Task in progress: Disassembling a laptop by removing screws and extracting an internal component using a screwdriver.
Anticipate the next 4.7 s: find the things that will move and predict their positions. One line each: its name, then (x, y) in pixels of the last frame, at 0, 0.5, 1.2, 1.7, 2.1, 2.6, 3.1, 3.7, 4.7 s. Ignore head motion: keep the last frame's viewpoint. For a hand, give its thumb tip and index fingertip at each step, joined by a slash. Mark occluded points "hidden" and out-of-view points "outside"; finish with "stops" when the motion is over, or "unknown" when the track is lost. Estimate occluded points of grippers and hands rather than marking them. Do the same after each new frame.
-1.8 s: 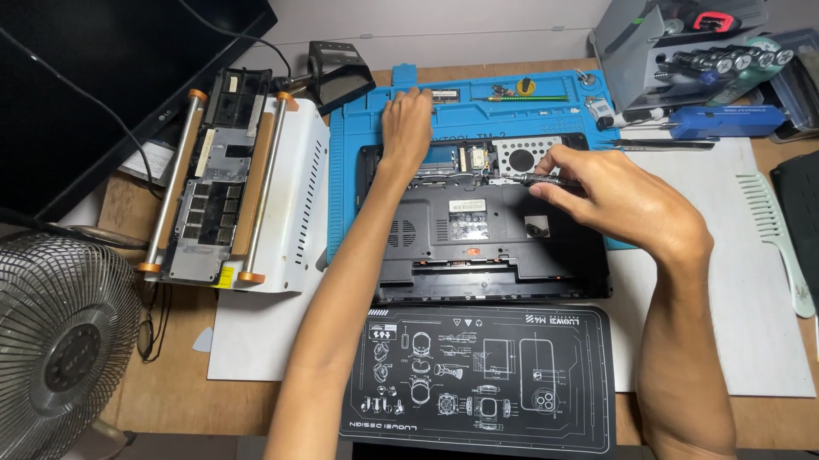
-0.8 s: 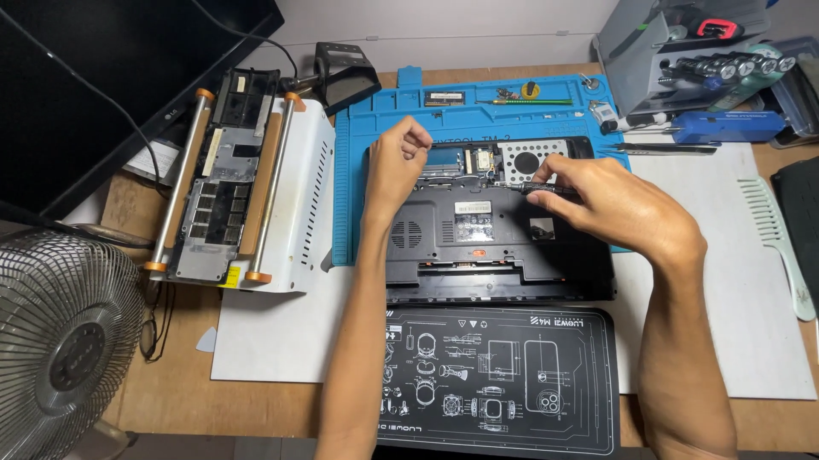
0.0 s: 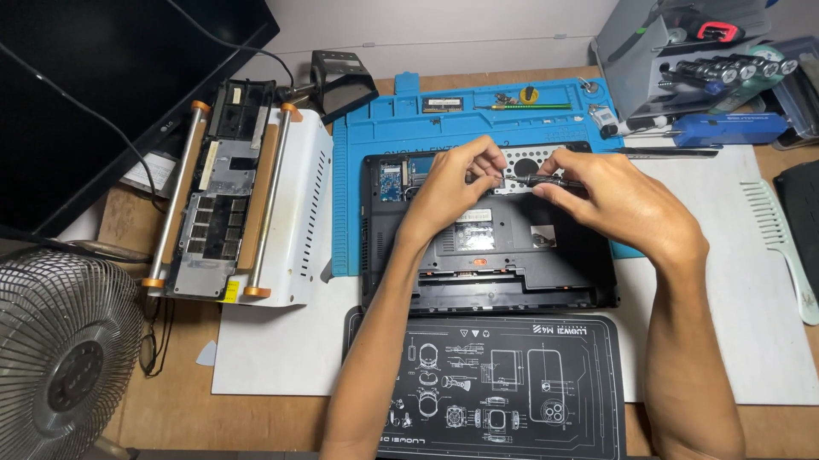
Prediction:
black precision screwdriver with silver cap: (548, 180) (551, 180) (580, 129) (621, 111) (620, 113) (622, 116) (633, 147) (629, 149) (596, 152)
left hand: (502, 180)/(503, 172) (506, 182)/(508, 177) (532, 176)/(530, 152) (504, 149)/(502, 122) (489, 141)/(489, 116) (483, 139)/(483, 117) (482, 138)/(484, 118) (476, 136)/(478, 117) (532, 194)/(537, 188)
right hand: (541, 191)/(553, 184) (543, 191)/(555, 185) (572, 144)/(574, 121) (616, 116)/(633, 105) (605, 121)/(626, 111) (604, 120)/(623, 111) (611, 156)/(635, 143) (603, 165)/(631, 154) (576, 167)/(603, 153)

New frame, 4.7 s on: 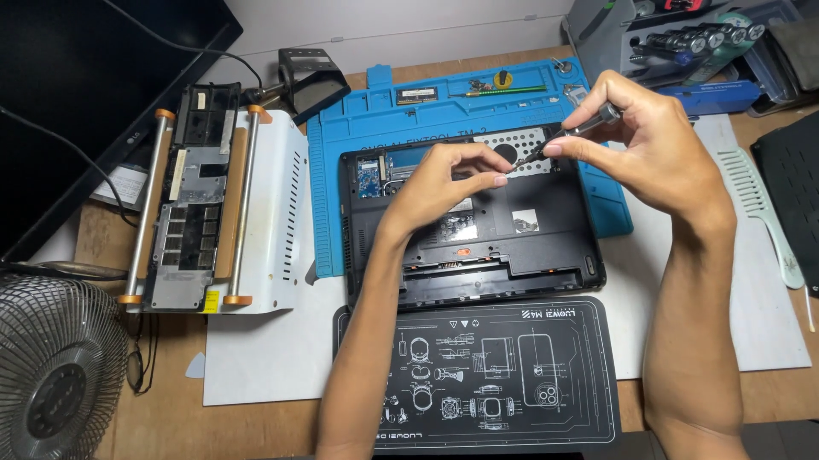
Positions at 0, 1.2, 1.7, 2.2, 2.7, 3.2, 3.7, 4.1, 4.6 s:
black precision screwdriver with silver cap: (567, 133) (620, 139) (604, 135) (607, 138) (601, 138) (600, 129) stops
left hand: (508, 180)/(513, 173) (515, 184)/(517, 147) (502, 176)/(504, 141) (498, 173)/(500, 142) (497, 173)/(501, 140) (496, 171)/(499, 142) (493, 172)/(497, 143) stops
right hand: (548, 149)/(574, 133) (606, 149)/(628, 139) (589, 148)/(606, 135) (581, 145)/(611, 132) (588, 149)/(598, 133) (579, 136)/(598, 134) (579, 129)/(608, 136) (582, 131)/(608, 136) (574, 137)/(606, 132)

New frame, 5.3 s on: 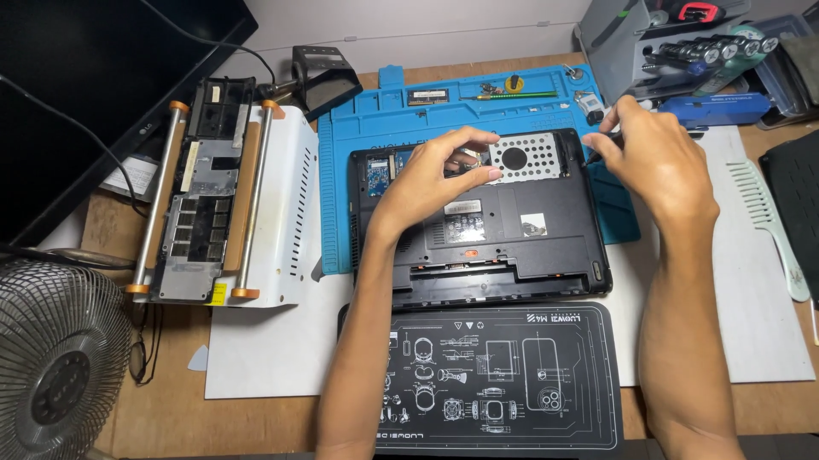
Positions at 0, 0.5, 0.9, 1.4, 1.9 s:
right hand: (592, 138)/(615, 139) (585, 135)/(616, 137) (596, 139)/(613, 144) (580, 142)/(614, 142) (597, 155)/(606, 138)

